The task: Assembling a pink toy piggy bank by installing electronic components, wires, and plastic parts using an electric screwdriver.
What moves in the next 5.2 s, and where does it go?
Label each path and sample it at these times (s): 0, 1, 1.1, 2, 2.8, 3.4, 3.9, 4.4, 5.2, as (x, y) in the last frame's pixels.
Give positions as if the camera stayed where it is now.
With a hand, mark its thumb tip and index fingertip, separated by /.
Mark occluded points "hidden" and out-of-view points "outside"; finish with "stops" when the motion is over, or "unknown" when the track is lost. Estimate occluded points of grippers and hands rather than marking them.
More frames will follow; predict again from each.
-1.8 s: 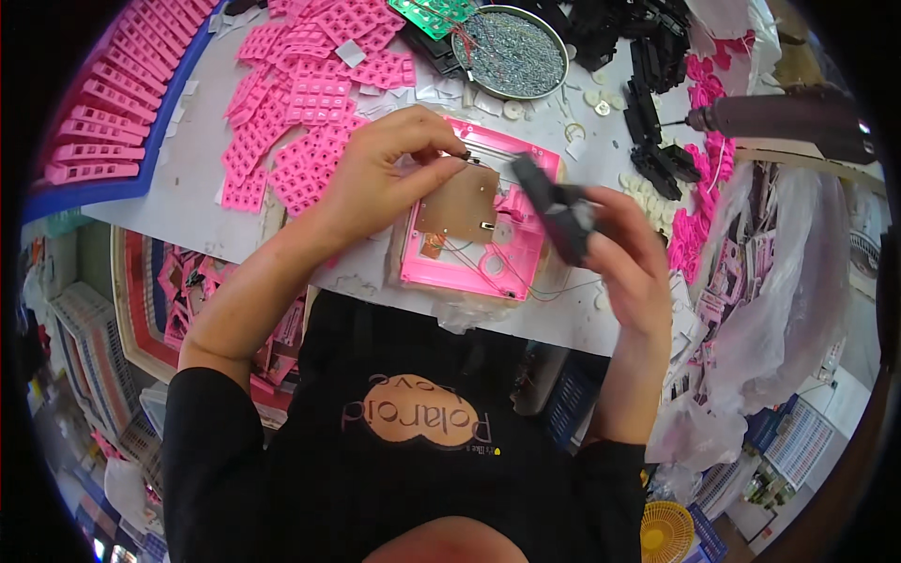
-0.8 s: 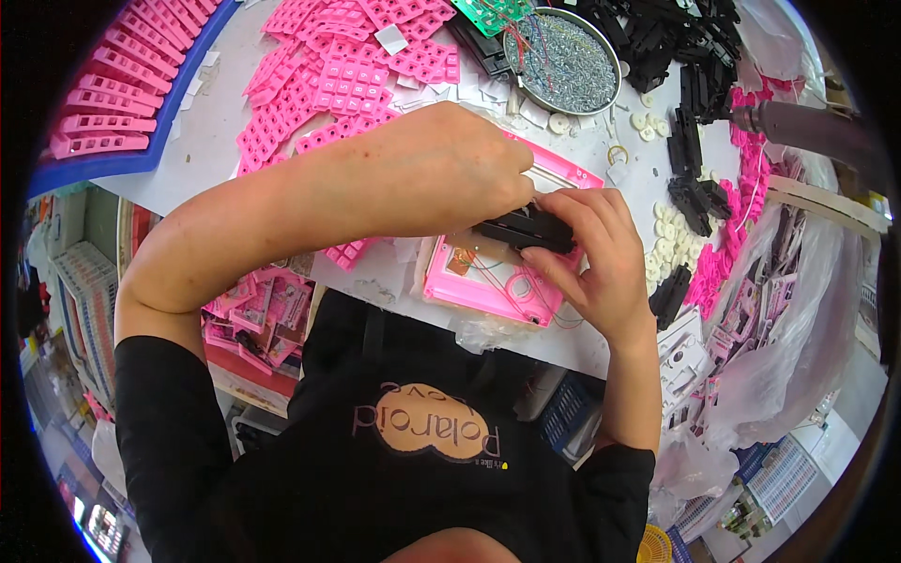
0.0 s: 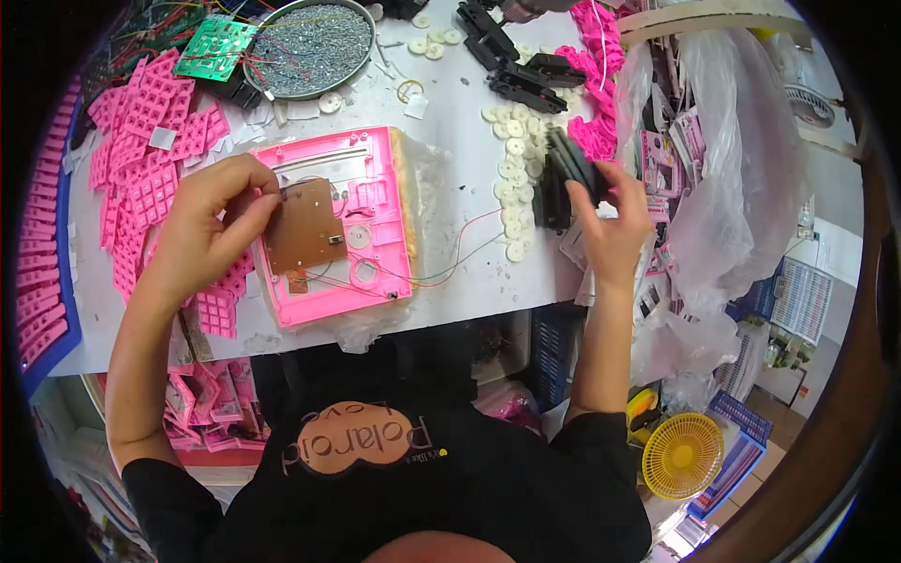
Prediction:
black plastic feeder mechanism: (576, 165) (465, 148) stops
black plastic feeder mechanism: (550, 200) (507, 194) (455, 194) (348, 240) (318, 196) (341, 218) (332, 243) (342, 240) (336, 249)
small black switch on thin wires: hidden hidden hidden (306, 191) (310, 188) (297, 193) (312, 189) (338, 217) (329, 219)
left hand: (264, 202)/(261, 199) (271, 213)/(267, 203) (271, 209)/(268, 196) (274, 211)/(270, 198) (274, 208)/(278, 190) (262, 212)/(269, 196) (273, 205)/(274, 195) (295, 227)/(294, 211) (285, 227)/(289, 216)
right hand: (574, 186)/(599, 167) (529, 178)/(530, 133) (484, 186)/(482, 144) (377, 219)/(349, 172) (298, 248)/(322, 157) (367, 255)/(335, 183) (367, 258)/(339, 207) (370, 254)/(344, 208) (359, 264)/(307, 223)

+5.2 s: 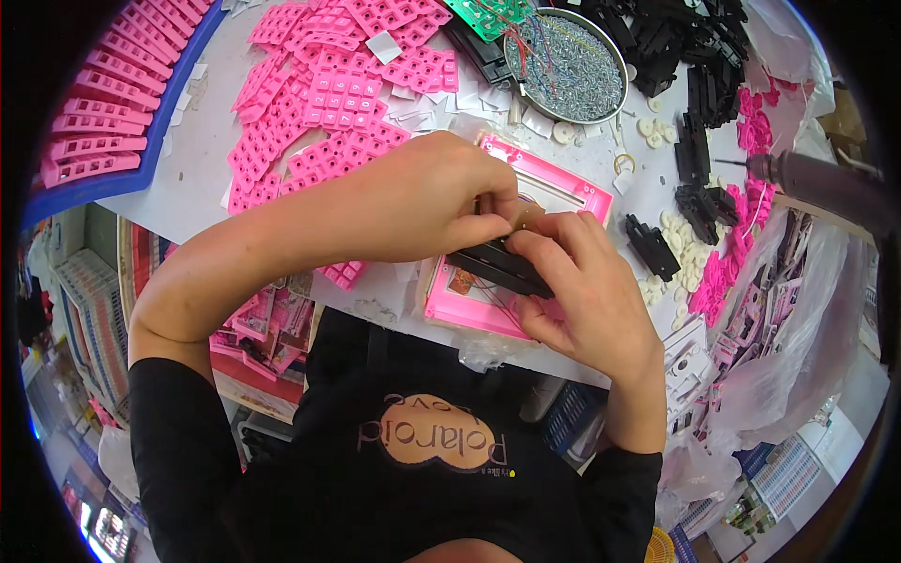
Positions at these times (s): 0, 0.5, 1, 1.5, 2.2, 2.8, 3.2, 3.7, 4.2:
black plastic feeder mechanism: (503, 266) (505, 269) (506, 259) (506, 259) (514, 262) (514, 263) (511, 264) (519, 264) (542, 202)
electric screwdriver: (824, 187) (824, 187) (824, 187) (800, 191) (713, 383) (708, 399) (728, 378) (853, 160) (853, 160)
left hand: (490, 229)/(495, 219) (495, 234)/(486, 223) (570, 77)/(561, 68) (584, 150)/(585, 110) (480, 286)/(495, 232) (481, 291)/(499, 237) (473, 291)/(501, 245) (476, 290)/(496, 241) (493, 274)/(497, 165)

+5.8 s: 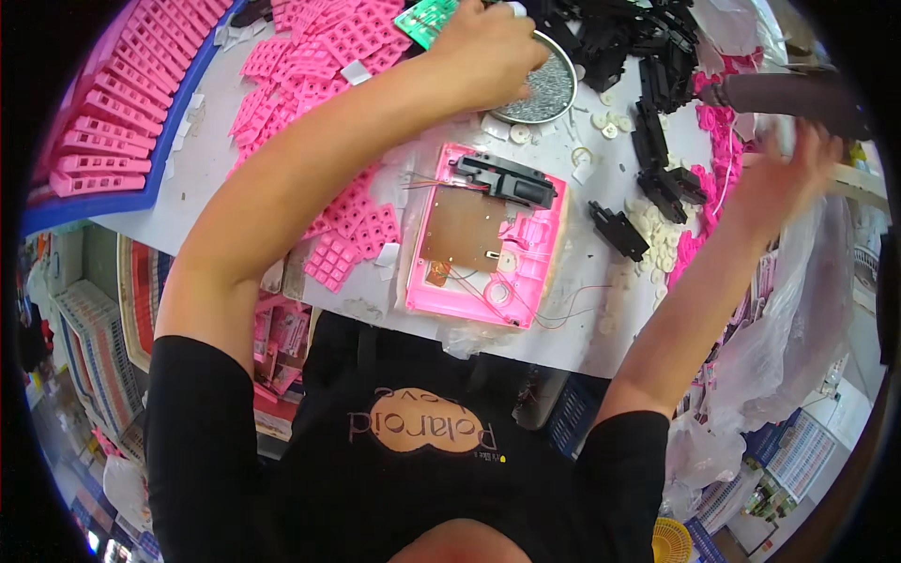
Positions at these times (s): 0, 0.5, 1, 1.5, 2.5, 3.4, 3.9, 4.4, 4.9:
pink toy panel with brown circuit board: (486, 236) (486, 236) (486, 236) (486, 236) (221, 328) hidden hidden hidden hidden
black plastic feeder mechanism: (504, 180) (504, 180) (504, 180) (504, 180) (185, 279) hidden hidden hidden hidden
electric screwdriver: (788, 96) (761, 117) (760, 282) (749, 233) hidden (770, 120) stops
dark pink plastic knob: hidden hidden hidden hidden (695, 239) (513, 256) (504, 258) (501, 253) (492, 259)
left hand: (513, 93)/(509, 83) (528, 78)/(507, 62) (505, 234)/(512, 231) (511, 207)/(521, 179) (171, 306)/(184, 230) (466, 325)/(486, 273) unknown
right hand: (793, 131)/(807, 121) (738, 97)/(721, 61) (719, 297)/(722, 214) (681, 192)/(694, 159) (702, 235)/(705, 228) (513, 248)/(523, 237) (565, 261)/(569, 241) (524, 291)/(535, 259) (524, 344)/(526, 283)

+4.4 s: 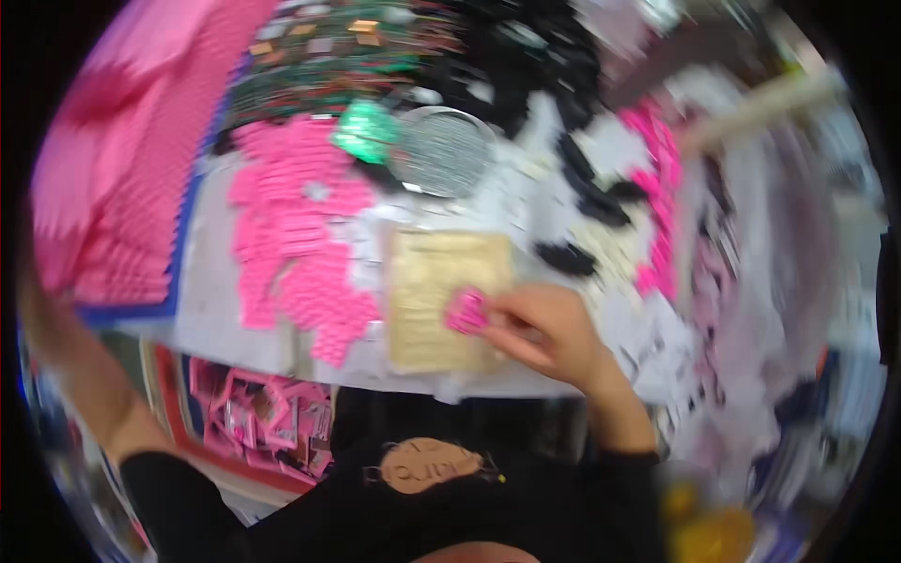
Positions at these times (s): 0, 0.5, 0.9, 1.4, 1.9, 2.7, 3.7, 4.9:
pink toy panel with keypad grid: hidden (456, 312) (445, 283) (467, 293) (455, 285) (431, 297) (428, 303) (428, 284)
Hello Kitty printed faceplate card: (667, 352) (667, 352) (661, 342) (471, 343) (410, 317) (400, 331) (401, 329) (395, 310)
left hand: (102, 126)/(97, 108) (418, 306)/(409, 244) (409, 290)/(395, 232) (430, 334)/(415, 272) (434, 332)/(334, 247) (426, 350)/(342, 236) (428, 329)/(345, 233) (319, 214)/(367, 224)
right hand: (487, 337)/(488, 309) (491, 380)/(488, 331) (654, 377)/(683, 338) (514, 365)/(521, 311) (454, 339)/(471, 279) (437, 364)/(444, 285) (435, 360)/(434, 274) (465, 368)/(464, 315)

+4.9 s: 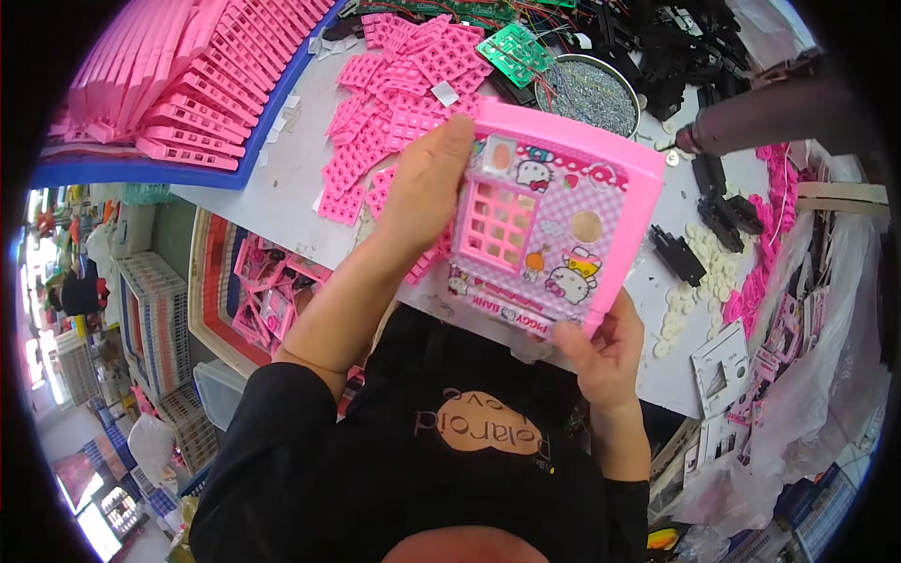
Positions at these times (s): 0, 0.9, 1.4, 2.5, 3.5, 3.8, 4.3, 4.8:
electric screwdriver: (774, 115) (774, 115) (774, 115) (774, 115) (774, 115) (774, 115) (774, 115) (816, 197)
pink toy panel with keypad grid: (549, 225) (593, 204) (552, 254) stops
Hello Kitty printed faceplate card: (538, 236) (578, 229) hidden hidden hidden hidden hidden hidden
small white plastic disc: hidden hidden hidden (739, 280) (569, 273) stops
left hand: (445, 114)/(494, 142) (503, 202)/(502, 198) (465, 249)/(509, 238) (498, 291)/(538, 271) (517, 265)/(526, 244) (529, 231)/(529, 216) (590, 113)/(595, 108) (596, 109)/(586, 106)
right hand: (557, 329)/(571, 272) (592, 292)/(604, 247) (582, 278)/(600, 222) (730, 274)/(738, 265) (584, 273)/(593, 266) (578, 273)/(589, 267) (577, 276)/(592, 265) (841, 187)/(829, 137)

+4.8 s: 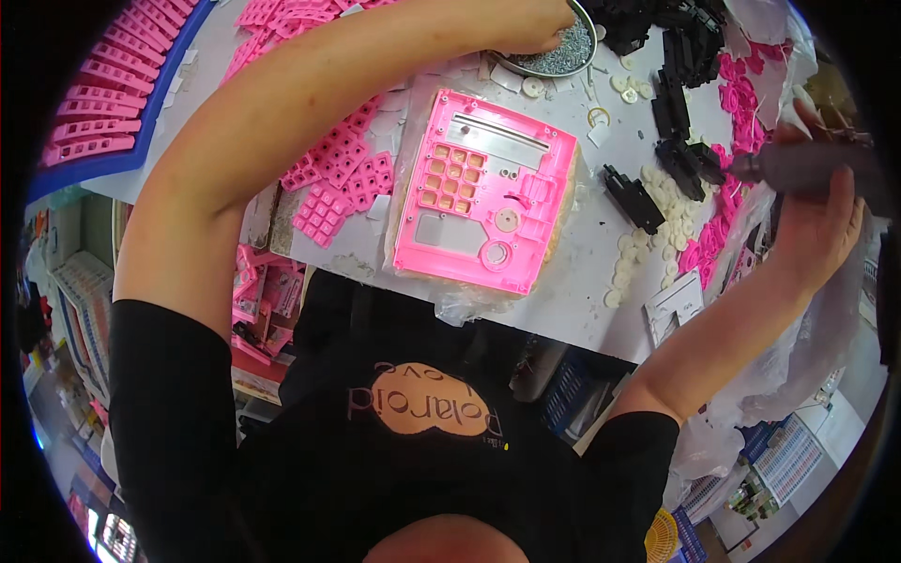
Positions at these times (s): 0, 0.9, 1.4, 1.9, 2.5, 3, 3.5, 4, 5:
electric screwdriver: (814, 169) (650, 393) (723, 362) (712, 315) (650, 308) (800, 260) (829, 175) stops
pink button keypad: hidden hidden hidden hidden hidden (369, 45) (398, 79) (465, 253) hidden
left hand: (541, 35)/(529, 32) (525, 294)/(516, 287) (496, 272)/(509, 228) (466, 260)/(501, 227) (470, 249)/(482, 237) (394, 52)/(381, 31) (353, 45)/(381, 51) (355, 195)/(376, 184) outside
right hand: (838, 166)/(823, 111) (703, 389)/(727, 321) (695, 396)/(729, 322) (666, 354)/(699, 274) (523, 244)/(547, 231) (757, 241)/(763, 176) (594, 251)/(634, 224) (467, 246)/(470, 219) (412, 279)/(444, 167)

